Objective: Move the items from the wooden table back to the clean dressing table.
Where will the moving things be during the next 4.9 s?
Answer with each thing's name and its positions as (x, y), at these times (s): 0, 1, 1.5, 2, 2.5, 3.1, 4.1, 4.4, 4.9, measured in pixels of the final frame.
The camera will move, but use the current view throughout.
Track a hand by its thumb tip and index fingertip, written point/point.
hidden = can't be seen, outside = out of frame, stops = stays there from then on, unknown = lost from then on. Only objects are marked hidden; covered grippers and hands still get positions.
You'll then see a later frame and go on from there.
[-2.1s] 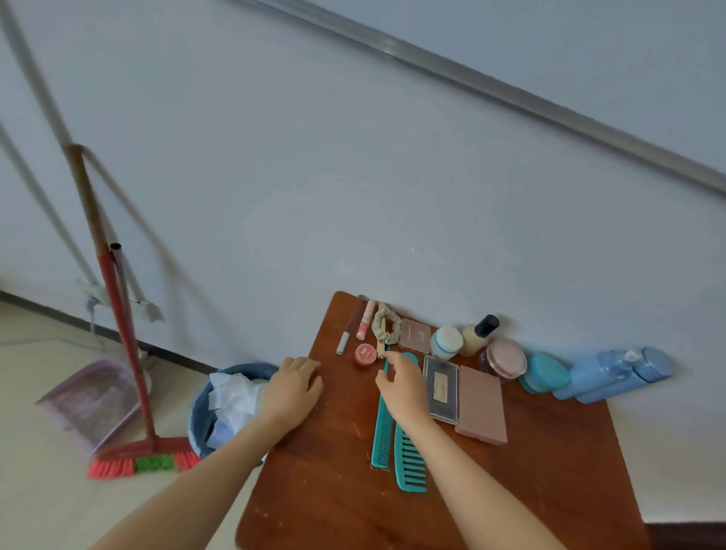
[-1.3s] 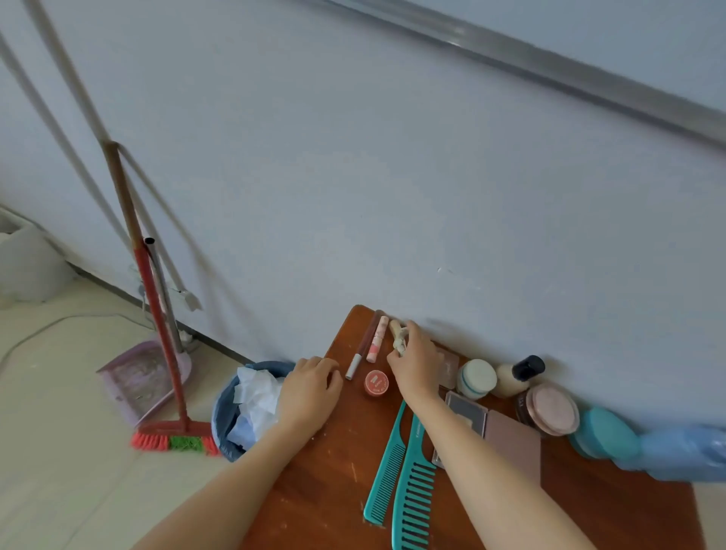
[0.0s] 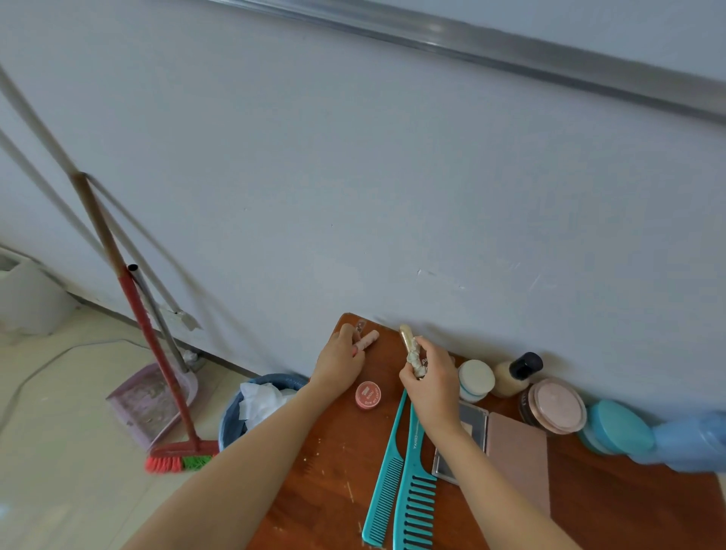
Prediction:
beige scrunchie and gold hair clip: (414, 352) (395, 427) hidden hidden hidden hidden hidden hidden hidden
pink lip tube and brown makeup pencil: (364, 340) (356, 354) outside hidden hidden hidden hidden hidden hidden
left hand: (356, 344)/(357, 342) (342, 360)/(350, 354) outside unknown
right hand: (403, 363)/(412, 338) (385, 430)/(414, 409) outside unknown

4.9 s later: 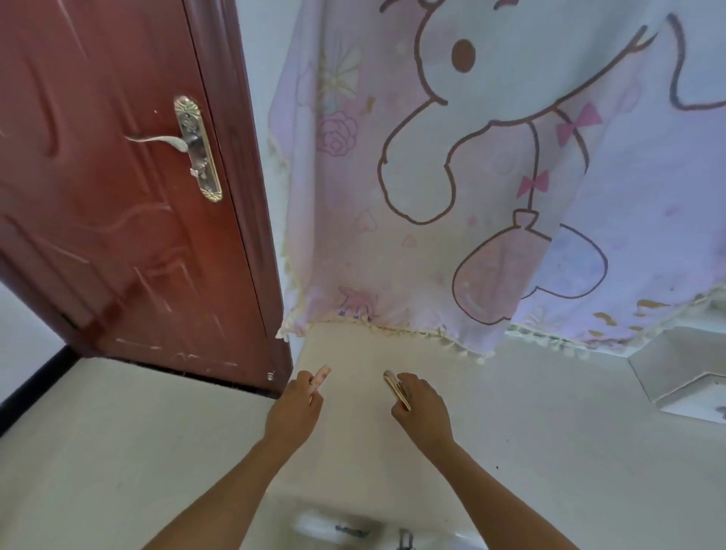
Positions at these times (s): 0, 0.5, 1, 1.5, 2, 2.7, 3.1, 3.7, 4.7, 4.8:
beige scrunchie and gold hair clip: (398, 389) (392, 370) (391, 357) (359, 348) (356, 348) (353, 346) (354, 344) (370, 336) hidden hidden
pink lip tube and brown makeup pencil: (318, 380) (330, 343) (336, 335) (339, 350) (339, 350) (339, 350) (339, 350) hidden hidden hidden
left hand: (311, 389)/(310, 390) (319, 354)/(319, 347) (338, 351)/(330, 326) (336, 397)/(327, 362) (330, 377)/(329, 361) (334, 385)/(331, 362) (336, 365)/(326, 338) (238, 378)/(215, 353) unknown
right hand: (399, 402)/(397, 375) (396, 382)/(395, 362) (391, 369)/(392, 353) (356, 354)/(360, 345) (357, 349)/(359, 333) (362, 339)/(359, 321) (367, 346)/(369, 329) (309, 358)/(306, 335) unknown

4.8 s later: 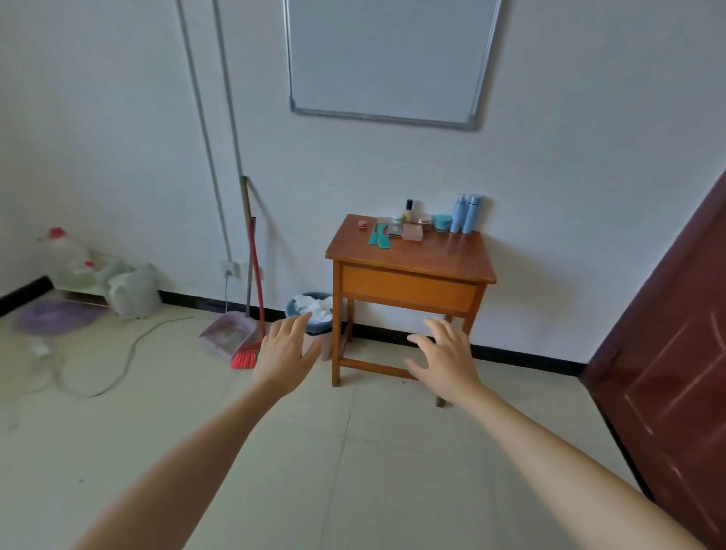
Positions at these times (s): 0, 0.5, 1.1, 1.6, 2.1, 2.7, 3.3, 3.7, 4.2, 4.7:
left hand: (317, 336)/(307, 308) (259, 232)/(251, 210) (263, 217)/(261, 206) (310, 213)/(313, 208) (361, 229)/(362, 228) (360, 238)/(362, 238) (365, 234)/(363, 235) (377, 243)/(370, 234) (367, 238)/(363, 235) (368, 231)/(373, 223)
right hand: (405, 354)/(408, 331) (328, 246)/(330, 229) (317, 233)/(319, 220) (350, 229)/(358, 221) (383, 238)/(390, 234) (376, 239)/(384, 235) (379, 239)/(391, 228) (389, 238)/(401, 229) (381, 239)/(393, 230) (380, 239)/(392, 233)

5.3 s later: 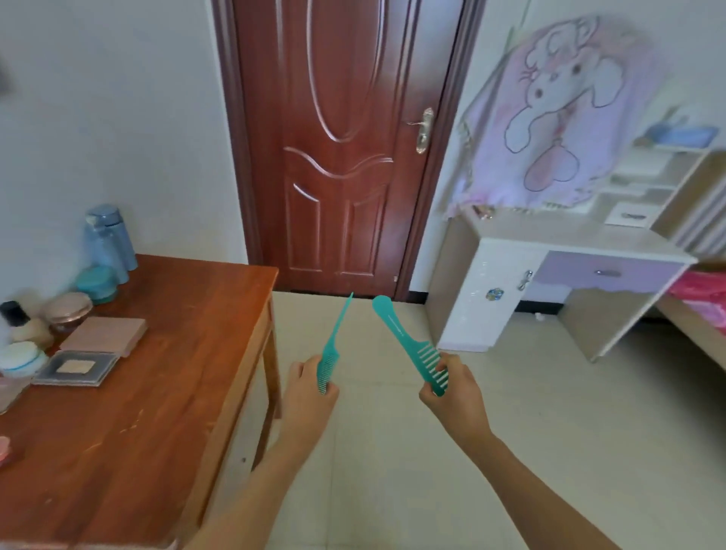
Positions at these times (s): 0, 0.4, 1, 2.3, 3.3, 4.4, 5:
teal wide-tooth comb: (413, 346) (600, 364) (670, 298) (598, 213) (536, 195) stops
teal rat-tail comb: (331, 350) (524, 350) (586, 291) (568, 216) (516, 202) (523, 203) (523, 203)
left hand: (330, 379)/(318, 349) (504, 378)/(491, 352) (561, 311)/(550, 300) (544, 241)/(544, 242) (502, 230)/(492, 230) (496, 237)/(484, 233) (492, 203)/(483, 199)
right hand: (424, 385)/(434, 368) (598, 403)/(609, 385) (659, 328)/(665, 313) (585, 240)/(583, 233) (528, 223)/(527, 219) (508, 220)/(503, 216) (508, 195)/(500, 194)

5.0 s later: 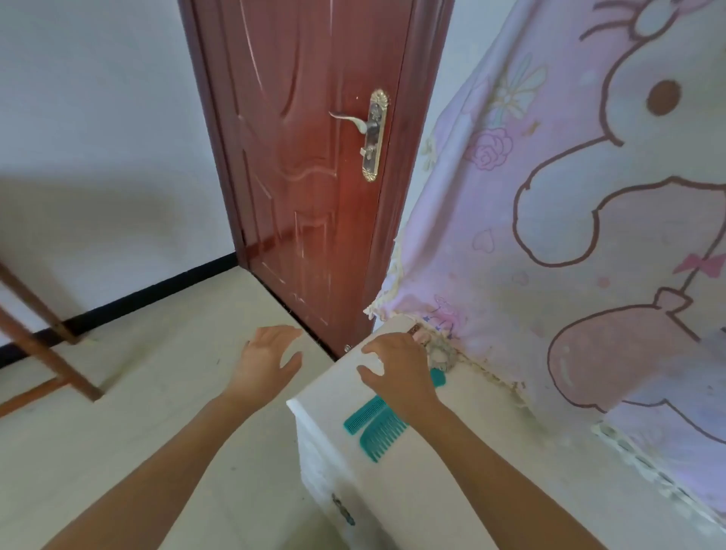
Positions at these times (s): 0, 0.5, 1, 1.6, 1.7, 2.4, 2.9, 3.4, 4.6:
left hand: (296, 351)/(297, 328) outside unknown
right hand: (357, 359)/(360, 343) (83, 456)/(78, 420) unknown

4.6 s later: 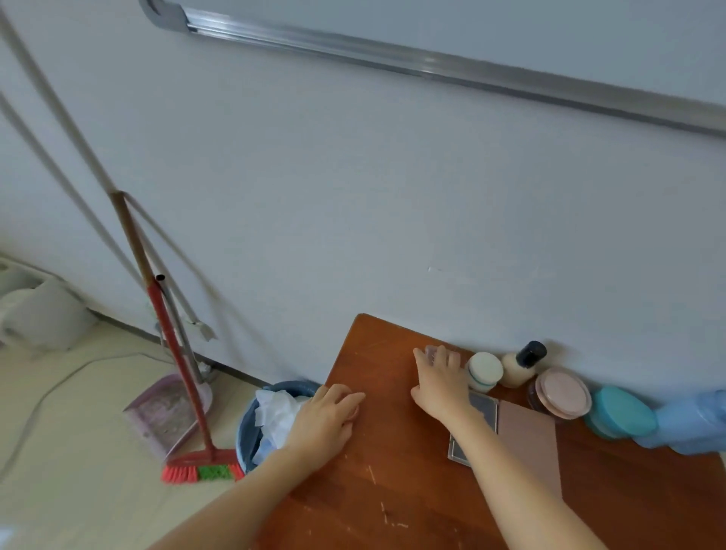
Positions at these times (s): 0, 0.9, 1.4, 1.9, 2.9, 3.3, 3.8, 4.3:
small round red cosmetic pot: hidden (334, 449) outside hidden hidden hidden hidden hidden
small square pink compact: (439, 356) (402, 465) outside hidden hidden hidden hidden hidden
left hand: (352, 406)/(366, 382) (336, 455)/(351, 425) outside unknown
right hand: (416, 382)/(417, 344) (387, 481)/(403, 435) outside unknown

